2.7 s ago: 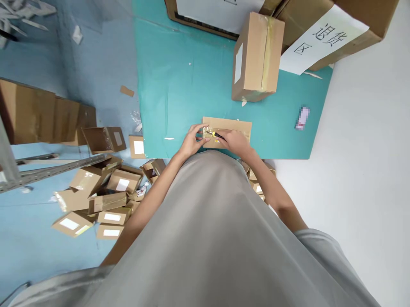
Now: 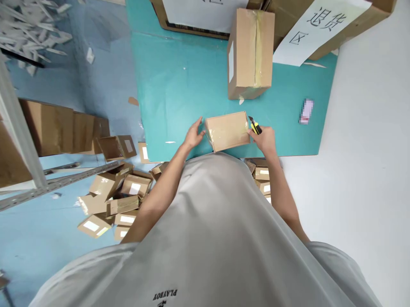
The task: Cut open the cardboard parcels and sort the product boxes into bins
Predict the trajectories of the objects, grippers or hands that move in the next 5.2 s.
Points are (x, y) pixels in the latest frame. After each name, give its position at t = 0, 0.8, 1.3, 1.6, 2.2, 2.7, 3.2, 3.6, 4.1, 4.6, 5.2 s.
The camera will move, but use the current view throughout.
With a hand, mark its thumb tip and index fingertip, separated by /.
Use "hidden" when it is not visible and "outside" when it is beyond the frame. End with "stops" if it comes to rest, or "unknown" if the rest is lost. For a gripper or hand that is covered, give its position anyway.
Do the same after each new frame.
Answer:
yellow and black utility knife: (256, 126) (221, 140) (220, 140) (218, 150) (254, 141) (248, 132) (247, 140) (246, 151) (245, 141) (244, 145) (243, 136)
right hand: (247, 129)/(249, 133) (217, 142)/(218, 132) (215, 143)/(217, 134) (215, 153)/(217, 144) (251, 145)/(254, 133) (249, 135)/(250, 125) (250, 147)/(251, 139) (249, 156)/(252, 148) (250, 148)/(252, 133) (251, 150)/(251, 139) (251, 141)/(248, 130)

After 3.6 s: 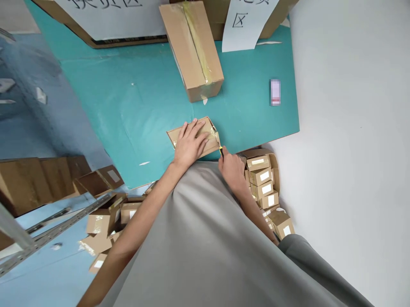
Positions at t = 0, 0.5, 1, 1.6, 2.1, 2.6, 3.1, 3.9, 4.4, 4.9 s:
small cardboard parcel: (194, 139) (205, 134) (211, 125) (212, 122) (214, 123) (206, 124) (203, 127) (186, 141) (159, 148) (170, 137)
yellow and black utility knife: (222, 151) (217, 141) (217, 146) (213, 138) (237, 131) (240, 128) stops
green and pink product box: hidden hidden hidden hidden hidden hidden hidden (201, 134) (171, 139) (190, 132)
left hand: (207, 141)/(211, 137) (207, 140)/(209, 135) (206, 137)/(207, 133) (207, 138)/(207, 132) (189, 133)/(175, 123) (182, 133)/(166, 122) (184, 136)/(167, 125) (162, 147)/(147, 135) (133, 156)/(131, 150) (157, 131)/(161, 131)
right hand: (222, 157)/(224, 147) (221, 148)/(220, 133) (223, 151)/(222, 138) (220, 141)/(216, 130) (238, 131)/(237, 123) (211, 138)/(207, 126) (214, 150)/(211, 135) (220, 122)/(215, 124) (199, 125)/(191, 129) (217, 127)/(216, 128)

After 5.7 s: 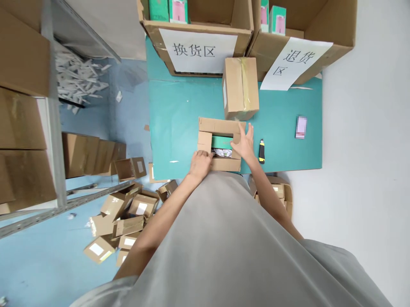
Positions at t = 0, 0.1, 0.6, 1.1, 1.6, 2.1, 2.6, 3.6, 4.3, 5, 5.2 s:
green and pink product box: (222, 142) (222, 142) (222, 142) (220, 142) (218, 145) (225, 140) (223, 132) (217, 156) (222, 144) (218, 139) (213, 141)
left hand: (209, 164)/(213, 155) (208, 164)/(210, 154) (196, 152)/(191, 149) (204, 141)/(209, 136) (204, 143)/(209, 136) (203, 145)/(202, 135) (217, 154)/(214, 143) (187, 135)/(203, 148) (221, 156)/(214, 150) (216, 159)/(211, 153) (204, 156)/(202, 153)
right hand: (232, 141)/(239, 124) (239, 141)/(247, 126) (246, 149)/(242, 146) (230, 142)/(227, 136) (229, 147)/(224, 139) (234, 159)/(238, 146) (226, 153)/(227, 146) (235, 159)/(227, 142) (228, 130)/(233, 120) (227, 132)/(231, 122) (222, 134)/(224, 126)

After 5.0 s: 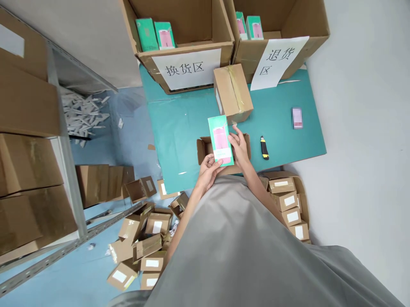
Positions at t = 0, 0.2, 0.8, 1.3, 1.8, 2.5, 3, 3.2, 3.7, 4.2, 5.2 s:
green and pink product box: (221, 142) (218, 144) (210, 148) (218, 145) (218, 151) (231, 146) (235, 142) (235, 143) (237, 146) (236, 146) (244, 144)
left hand: (223, 160)/(217, 156) (211, 160)/(209, 158) (206, 169)/(204, 163) (207, 166)/(211, 166) (224, 174)/(215, 166) (232, 167)/(229, 163) (229, 164)/(232, 162) (234, 164)/(233, 160) (241, 166)/(224, 158) (233, 163)/(214, 155) (226, 164)/(217, 152)
right hand: (229, 133)/(230, 125) (224, 136)/(225, 129) (219, 144)/(220, 135) (225, 143)/(222, 138) (223, 149)/(221, 133) (240, 142)/(233, 134) (243, 142)/(236, 130) (244, 142)/(235, 133) (241, 141)/(239, 129) (245, 141)/(249, 129) (256, 132)/(256, 125)

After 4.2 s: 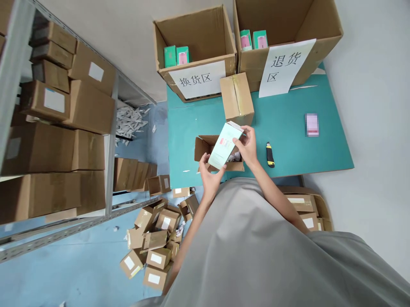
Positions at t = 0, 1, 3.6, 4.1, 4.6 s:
green and pink product box: (225, 145) (233, 143) (224, 129) (228, 111) (194, 11)
left hand: (221, 162)/(207, 154) (215, 162)/(211, 151) (224, 148)/(217, 141) (224, 126)/(219, 117) (192, 31)/(190, 27)
right hand: (230, 139)/(239, 128) (243, 131)/(247, 125) unknown

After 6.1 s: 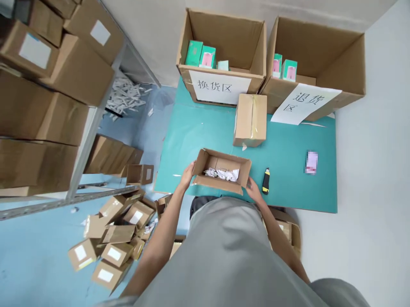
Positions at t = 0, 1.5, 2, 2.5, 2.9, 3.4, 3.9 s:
small cardboard parcel: (222, 171) (144, 198) (78, 239) (78, 239) hidden hidden hidden
right hand: (239, 179)/(241, 173) (157, 194)/(154, 187) (114, 223)/(108, 215) (184, 182)/(187, 176) (231, 168)/(234, 164) (241, 172)/(241, 171) (251, 215)/(251, 213)

